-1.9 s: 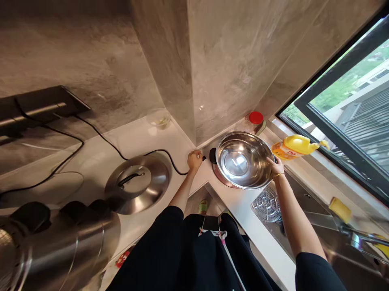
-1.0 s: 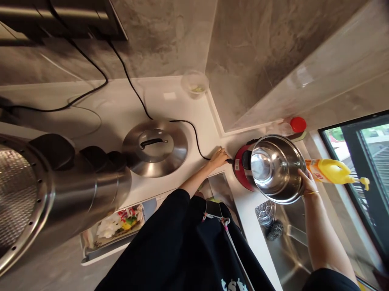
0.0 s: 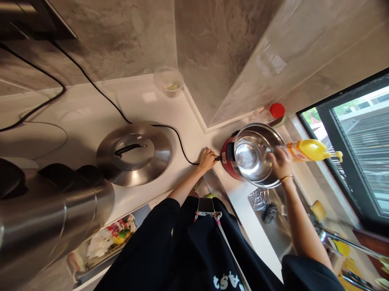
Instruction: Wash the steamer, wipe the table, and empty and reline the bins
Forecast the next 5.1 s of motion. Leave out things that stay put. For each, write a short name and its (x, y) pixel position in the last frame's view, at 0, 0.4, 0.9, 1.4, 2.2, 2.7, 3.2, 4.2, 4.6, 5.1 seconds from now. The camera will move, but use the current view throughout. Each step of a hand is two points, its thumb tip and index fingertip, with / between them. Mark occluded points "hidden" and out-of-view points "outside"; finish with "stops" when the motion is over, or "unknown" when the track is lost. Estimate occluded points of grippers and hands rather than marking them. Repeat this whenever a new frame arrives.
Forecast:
red electric steamer base with steel basin: (255, 156) (258, 155) (258, 155) (256, 155) (251, 148) (250, 139) stops
black power cord: (165, 126) (166, 125) (166, 126) (167, 126) (165, 122) (165, 119) stops
perforated steel steaming plate: (259, 199) (259, 199) (259, 199) (259, 199) (259, 199) (259, 199) (263, 194) (281, 202) (302, 216) (311, 224)
left hand: (217, 160)/(217, 159) (217, 161)/(218, 158) (222, 159)/(222, 156) (216, 160)/(217, 158) (215, 152)/(215, 150) (210, 149)/(210, 143) (221, 184)/(223, 178) (269, 205)/(271, 202) (278, 210)/(277, 204) (277, 205)/(275, 198)
right hand: (267, 155)/(272, 148) (232, 162)/(232, 161) (242, 160)/(242, 162) (231, 164)/(231, 167) (226, 154)/(227, 157) (260, 173)/(260, 163) (253, 191)/(257, 194) (285, 209)/(282, 208) (304, 226)/(299, 221) (317, 232)/(314, 231)

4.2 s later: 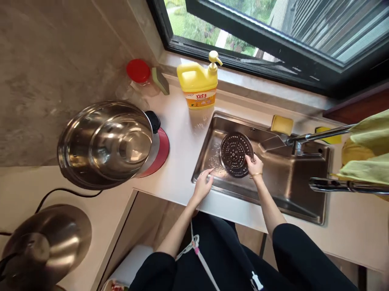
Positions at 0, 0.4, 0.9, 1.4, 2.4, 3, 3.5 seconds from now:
red electric steamer base with steel basin: (112, 145) (112, 145) (112, 145) (112, 145) (112, 145) (122, 150) (113, 151)
perforated steel steaming plate: (236, 154) (251, 158) (262, 160) (130, 142) (99, 154) (117, 152) (117, 152)
left hand: (212, 176)/(216, 170) (222, 174)/(223, 166) (213, 173)/(213, 164) (80, 177)/(109, 164) (58, 180)/(79, 178) (92, 178)/(97, 176) (51, 236)/(63, 223)
right hand: (246, 157)/(246, 156) (260, 165)/(257, 162) (272, 164)/(272, 163) (175, 130)/(187, 122) (112, 155)/(122, 147) (145, 122)/(146, 111) (25, 230)/(24, 225)

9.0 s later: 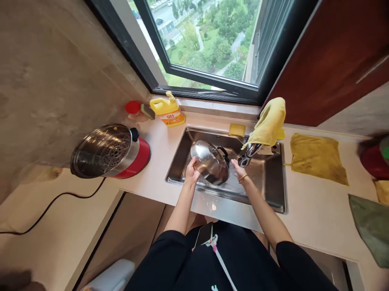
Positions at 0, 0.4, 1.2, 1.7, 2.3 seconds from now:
domed steel lid with black handle: (210, 162) (194, 162) (197, 168) outside outside
left hand: (197, 155)/(198, 157) (174, 163)/(178, 163) (176, 161)/(178, 161) outside unknown

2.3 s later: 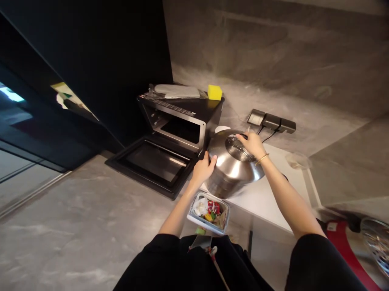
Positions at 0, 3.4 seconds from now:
domed steel lid with black handle: (236, 155) outside
stacked steel steamer tiers: (224, 182) outside
left hand: (215, 156)/(208, 153) outside
right hand: (236, 135)/(239, 141) outside

